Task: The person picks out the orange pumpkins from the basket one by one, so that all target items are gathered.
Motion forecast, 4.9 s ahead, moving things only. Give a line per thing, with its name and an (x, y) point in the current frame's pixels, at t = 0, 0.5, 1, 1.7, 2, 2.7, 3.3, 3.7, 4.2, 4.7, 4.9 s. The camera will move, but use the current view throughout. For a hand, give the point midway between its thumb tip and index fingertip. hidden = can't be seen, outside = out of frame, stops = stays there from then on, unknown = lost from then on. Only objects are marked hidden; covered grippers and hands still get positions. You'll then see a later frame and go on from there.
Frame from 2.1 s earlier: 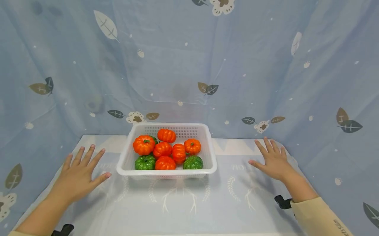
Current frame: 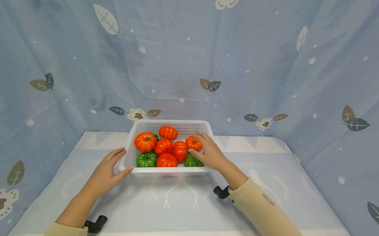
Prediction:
orange pumpkin: (180, 151) (180, 151) (180, 150) (180, 150) (182, 146) (206, 134) (234, 137) (234, 145) (231, 146) (229, 144) (228, 143)
right hand: (188, 144) (178, 145) (175, 147) (176, 147) (177, 143) (204, 132) (231, 134) (231, 141) (227, 142) stops

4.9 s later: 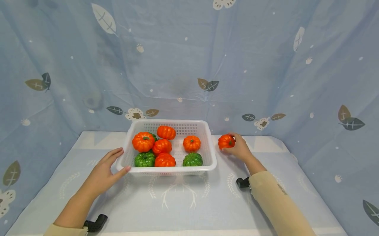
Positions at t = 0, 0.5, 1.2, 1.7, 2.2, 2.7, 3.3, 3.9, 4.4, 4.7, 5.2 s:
right hand: (225, 142) (222, 141) (223, 141) (223, 141) (224, 137) (209, 133) (189, 137) (184, 139) (184, 144) stops

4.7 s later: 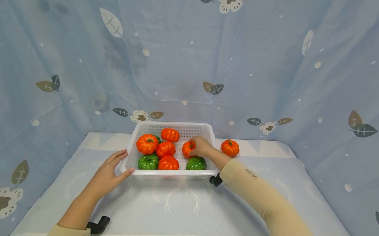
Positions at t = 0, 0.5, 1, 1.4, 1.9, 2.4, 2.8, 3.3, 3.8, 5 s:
orange pumpkin: (190, 149) (189, 150) (191, 144) (204, 140) (226, 140) (247, 142) (251, 146) (249, 149) stops
right hand: (187, 148) (186, 147) (188, 142) (203, 138) (225, 138) (247, 140) (251, 143) (249, 146) (249, 146) (246, 138)

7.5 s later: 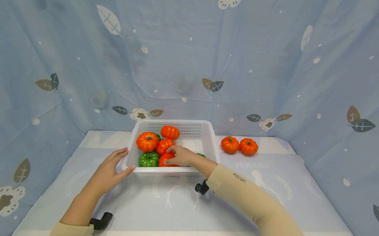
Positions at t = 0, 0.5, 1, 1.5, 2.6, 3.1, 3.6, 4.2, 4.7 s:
orange pumpkin: (169, 161) (169, 161) (171, 159) (178, 144) (238, 134) (262, 139) (270, 141) (268, 144) (269, 146)
right hand: (163, 159) (163, 159) (166, 155) (176, 140) (236, 128) (261, 135) (271, 140) (271, 144) (272, 148)

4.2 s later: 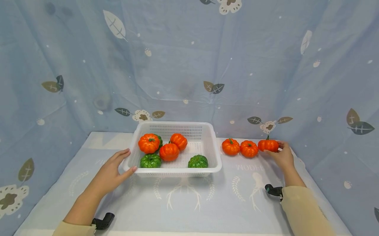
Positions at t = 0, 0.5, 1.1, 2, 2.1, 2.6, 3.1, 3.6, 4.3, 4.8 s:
right hand: (272, 146) (272, 150) (272, 149) (273, 147) (274, 145) (263, 136) (236, 126) (200, 122) (178, 133) (175, 137)

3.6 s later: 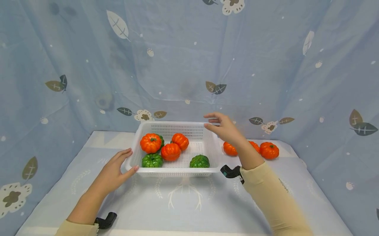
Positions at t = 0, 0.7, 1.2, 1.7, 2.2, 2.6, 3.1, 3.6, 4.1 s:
orange pumpkin: (180, 142) (180, 142) (180, 142) (180, 141) (182, 140) (189, 133) (206, 127) (226, 136) (239, 151)
right hand: (202, 122) (180, 132) (177, 136) (176, 140) (177, 138) (185, 130) (204, 124) (226, 133) (240, 148)

